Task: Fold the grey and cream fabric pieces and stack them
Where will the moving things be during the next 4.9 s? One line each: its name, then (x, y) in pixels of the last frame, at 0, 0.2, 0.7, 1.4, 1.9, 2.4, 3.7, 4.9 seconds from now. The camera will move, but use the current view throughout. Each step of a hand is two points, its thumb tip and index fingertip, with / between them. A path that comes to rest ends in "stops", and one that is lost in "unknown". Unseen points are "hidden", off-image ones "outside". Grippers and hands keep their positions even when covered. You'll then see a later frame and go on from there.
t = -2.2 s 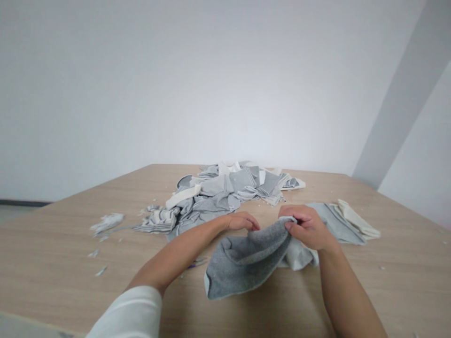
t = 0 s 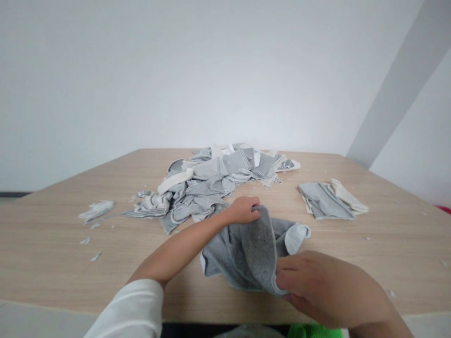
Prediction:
large grey fabric piece: (252, 252) (254, 245) (275, 183) (274, 145) (263, 227) (257, 268) (259, 243) (254, 240)
left hand: (256, 212)/(257, 211) (248, 198)/(249, 197) (221, 120)/(226, 121) unknown
right hand: (289, 297)/(290, 302) (299, 280)/(299, 285) (350, 146)/(350, 155) (352, 74)/(352, 93) (356, 226)/(346, 228) (350, 321)/(348, 330) (282, 217)/(284, 208) (287, 260)/(273, 253)

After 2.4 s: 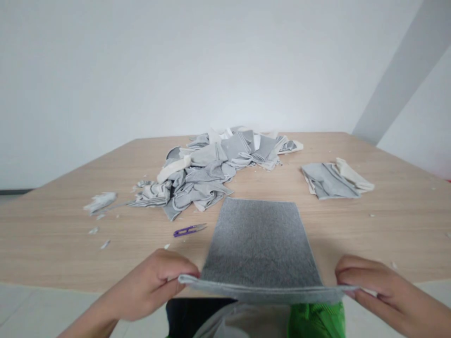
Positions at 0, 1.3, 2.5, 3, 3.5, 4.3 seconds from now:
large grey fabric piece: (259, 250) (261, 225) (255, 223) (257, 219) (259, 220) (268, 242)
right hand: (353, 297)/(350, 304) (283, 200)/(286, 191) (289, 240)/(275, 234) (281, 205)/(279, 197) (285, 274)/(268, 249) (295, 306)/(280, 297)

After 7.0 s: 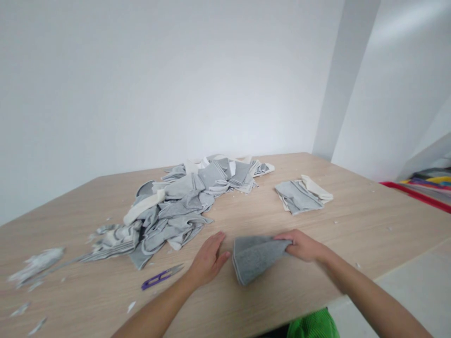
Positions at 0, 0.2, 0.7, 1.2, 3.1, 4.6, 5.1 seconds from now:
large grey fabric piece: (256, 256) (312, 262) (314, 186) (292, 193) (290, 194) (295, 193) (295, 194)
left hand: (227, 255)/(226, 236) (228, 255)/(227, 236) (229, 256)/(227, 237) (228, 258)/(229, 240) (227, 260)/(228, 242) (227, 261)/(229, 249) (228, 262)/(229, 258)
right hand: (288, 251)/(272, 247) (321, 240)/(308, 234) (318, 164)/(317, 166) (293, 189)/(294, 184) (295, 204)/(292, 200) (292, 217)/(290, 213) (294, 217)/(293, 212)

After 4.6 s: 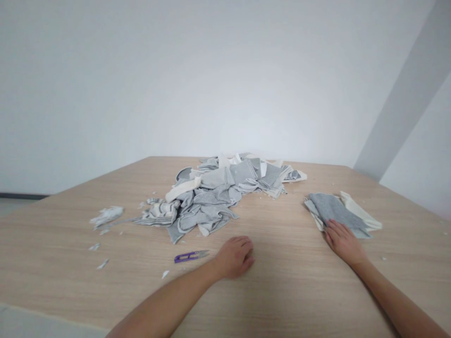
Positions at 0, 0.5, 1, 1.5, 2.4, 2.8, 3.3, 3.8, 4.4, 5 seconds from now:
small grey fabric scrap: hidden hidden hidden hidden (215, 198) (211, 198) (222, 182) (248, 196) (268, 254) (294, 246)
left hand: (252, 261)/(255, 250) (254, 262)/(254, 258) (253, 262)/(253, 258) (253, 261)/(254, 257) (253, 260)/(255, 256) (222, 211)/(220, 210) (209, 159)/(210, 159) (228, 179)/(228, 179) (254, 215)/(259, 214) (252, 205)/(259, 205)
right hand: (326, 235)/(324, 230) (329, 236)/(328, 230) (337, 234)/(339, 225) (341, 238)/(344, 229) (342, 240)/(345, 230) (341, 239)/(345, 230) (342, 239)/(345, 230) (336, 238)/(339, 228) (288, 250)/(294, 217) (307, 215)/(300, 214)

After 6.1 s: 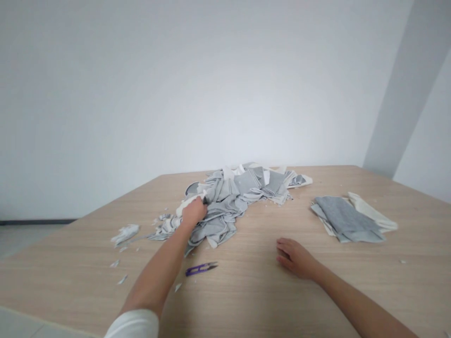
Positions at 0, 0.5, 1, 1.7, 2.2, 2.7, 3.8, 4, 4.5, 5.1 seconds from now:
grey fabric piece with pale edges: (216, 212) (215, 217) (231, 207) (274, 265) (263, 248) (256, 253) (267, 190) (263, 221) (274, 276) (273, 279)
left hand: (204, 204)/(201, 201) (217, 206)/(216, 208) (217, 192)/(221, 195) (266, 255)/(265, 240) (231, 208)/(235, 203) (258, 217)/(261, 217) (237, 173)/(236, 169) (237, 229)/(239, 225) (239, 318)/(243, 314) (223, 311)/(227, 310)
right hand: (280, 260)/(275, 250) (281, 260)/(276, 250) (278, 256)/(282, 227) (278, 237)/(279, 248) (293, 217)/(296, 234) (270, 241)/(269, 216) (297, 172)/(298, 162) (309, 229)/(315, 228) outside (321, 337)/(325, 325)

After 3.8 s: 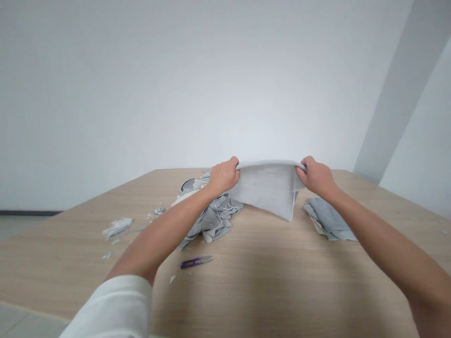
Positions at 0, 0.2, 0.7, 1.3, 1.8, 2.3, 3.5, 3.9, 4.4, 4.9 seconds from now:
grey fabric piece with pale edges: (266, 186) (262, 214) (269, 267) (267, 269) (263, 261) (262, 256) (267, 255) (267, 257) (265, 255) (267, 260)
purple thread snips: (196, 262) (196, 262) (196, 262) (196, 262) (196, 262) (196, 262) (196, 262) (196, 262) (196, 262) (209, 254)
left hand: (237, 170)/(237, 166) (235, 223)/(237, 220) (234, 305)/(238, 302) (219, 299)/(222, 298) (237, 244)/(237, 245) (241, 234)/(241, 231) (252, 230)/(250, 237) (250, 234)/(252, 239) (245, 223)/(247, 221) (209, 261)/(205, 259)
right hand: (295, 171)/(296, 162) (302, 225)/(308, 224) (312, 335)/(314, 327) (308, 322)/(313, 312) (285, 247)/(285, 246) (280, 234)/(280, 233) (257, 235)/(255, 231) (258, 234)/(260, 244) (259, 236)/(262, 243) (258, 238)/(265, 246)

